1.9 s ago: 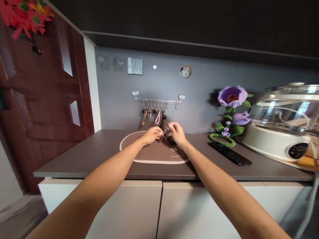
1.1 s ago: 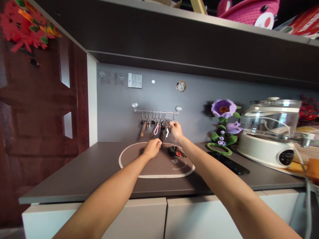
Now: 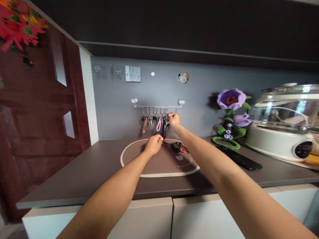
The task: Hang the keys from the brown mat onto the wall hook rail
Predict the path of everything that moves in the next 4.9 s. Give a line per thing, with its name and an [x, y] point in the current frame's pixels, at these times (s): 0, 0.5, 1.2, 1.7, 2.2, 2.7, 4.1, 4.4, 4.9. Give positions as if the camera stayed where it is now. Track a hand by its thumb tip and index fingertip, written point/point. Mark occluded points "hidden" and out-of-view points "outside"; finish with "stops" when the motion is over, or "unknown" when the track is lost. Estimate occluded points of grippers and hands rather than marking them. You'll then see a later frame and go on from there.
black car fob with red tag: [178, 147] [178, 147] [178, 147] [176, 147] [174, 146] [170, 147] [174, 136] [175, 136] [169, 137]
left hand: [162, 138]/[163, 142] [161, 138]/[162, 142] [162, 141]/[163, 143] [162, 141]/[162, 144] [160, 140]/[160, 143] [160, 138]/[161, 141] [164, 132]/[166, 135] [168, 136]/[167, 138] [157, 129]/[158, 129]
right hand: [169, 114]/[168, 116] [168, 117]/[168, 119] [173, 130]/[173, 131] [171, 145]/[177, 146] [169, 148]/[174, 146] [167, 148]/[166, 148] [183, 126]/[179, 130] [182, 126]/[178, 131] [179, 129]/[174, 134]

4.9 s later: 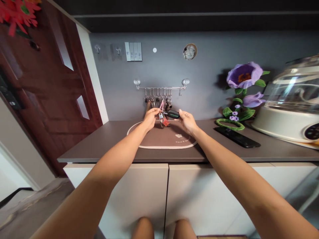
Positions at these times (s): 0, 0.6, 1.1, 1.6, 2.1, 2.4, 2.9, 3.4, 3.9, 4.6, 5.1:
black car fob with red tag: [169, 116] [166, 123] [167, 125] [173, 116] [179, 104] [176, 102] [175, 104] stops
left hand: [160, 110]/[160, 110] [164, 111]/[164, 113] [167, 114]/[166, 115] [163, 114]/[164, 115] [161, 115]/[163, 117] [160, 115]/[162, 118] [160, 116]/[162, 119] [161, 117]/[162, 119] [163, 121]/[162, 120] [162, 124]/[164, 122] [164, 122]/[166, 121]
right hand: [180, 109]/[176, 114] [169, 118]/[168, 116] [170, 116]/[169, 118] [175, 105]/[175, 107] [180, 95]/[180, 96] [178, 94]/[177, 94] [177, 96]/[175, 96] [177, 98]/[176, 96] [172, 118]/[171, 118] [168, 126]/[169, 128] [170, 123]/[169, 124]

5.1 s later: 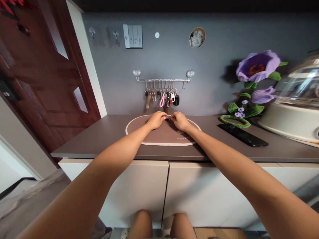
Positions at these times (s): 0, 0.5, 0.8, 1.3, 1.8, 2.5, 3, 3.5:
small key bunch with dark red fob: [169, 118] [168, 117] [167, 116] [169, 116] [183, 103] [186, 94] [185, 95] [189, 92]
left hand: [165, 117]/[168, 116] [167, 114]/[167, 116] [165, 112]/[165, 113] [168, 112]/[168, 113] [166, 114]/[166, 117] [166, 115]/[166, 118] [167, 116]/[166, 111] [161, 126]/[149, 99]
right hand: [172, 118]/[171, 119] [171, 114]/[170, 116] [169, 113]/[169, 114] [171, 111]/[172, 113] [185, 98]/[185, 100] [187, 89]/[187, 91] [187, 97]/[187, 92] [178, 121]/[190, 98]

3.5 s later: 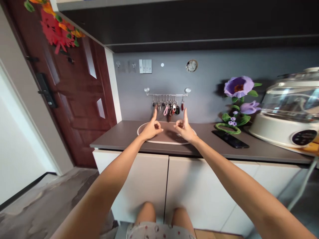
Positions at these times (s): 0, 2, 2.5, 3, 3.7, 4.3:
black car fob with red tag: [176, 109] hidden hidden hidden [177, 128] [175, 129]
keys with pink loop: [166, 110] hidden [165, 97] [158, 122] [153, 129] [153, 129]
keys with dark brown leather strap: [169, 116] hidden [169, 106] [161, 130] stops

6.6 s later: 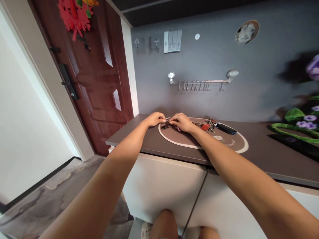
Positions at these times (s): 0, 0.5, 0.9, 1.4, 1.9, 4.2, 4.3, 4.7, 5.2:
black-headed key: [165, 127] [165, 127] [166, 123] [171, 114] [169, 115] hidden hidden [179, 96] [179, 96]
left hand: [166, 121]/[165, 122] [165, 120]/[165, 121] [167, 118]/[167, 119] [170, 114]/[170, 115] [169, 112]/[168, 112] [168, 113]/[170, 115] [168, 112]/[170, 114] [169, 106]/[172, 106] [169, 117]/[170, 117]
right hand: [170, 122]/[169, 123] [167, 128]/[166, 126] [169, 123]/[170, 122] [174, 114]/[174, 114] [172, 115]/[173, 115] unknown

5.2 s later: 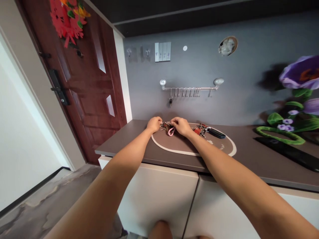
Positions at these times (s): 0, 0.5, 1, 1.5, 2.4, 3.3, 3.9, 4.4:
keys with tan strap: [164, 127] [163, 127] [163, 124] [165, 123] [166, 122] [173, 115] [169, 122] [173, 126]
left hand: [161, 122]/[163, 123] [160, 125]/[159, 127] [159, 118]/[160, 119] [162, 113]/[162, 114] [165, 111]/[165, 113] [167, 112]/[165, 117] [169, 115]/[168, 118] [170, 113]/[172, 116]
right hand: [173, 122]/[170, 123] [172, 123]/[170, 124] [171, 123]/[170, 123] [169, 121]/[168, 120] [169, 120]/[168, 120] [178, 109]/[176, 111] [179, 109]/[176, 112] [175, 111]/[174, 114]

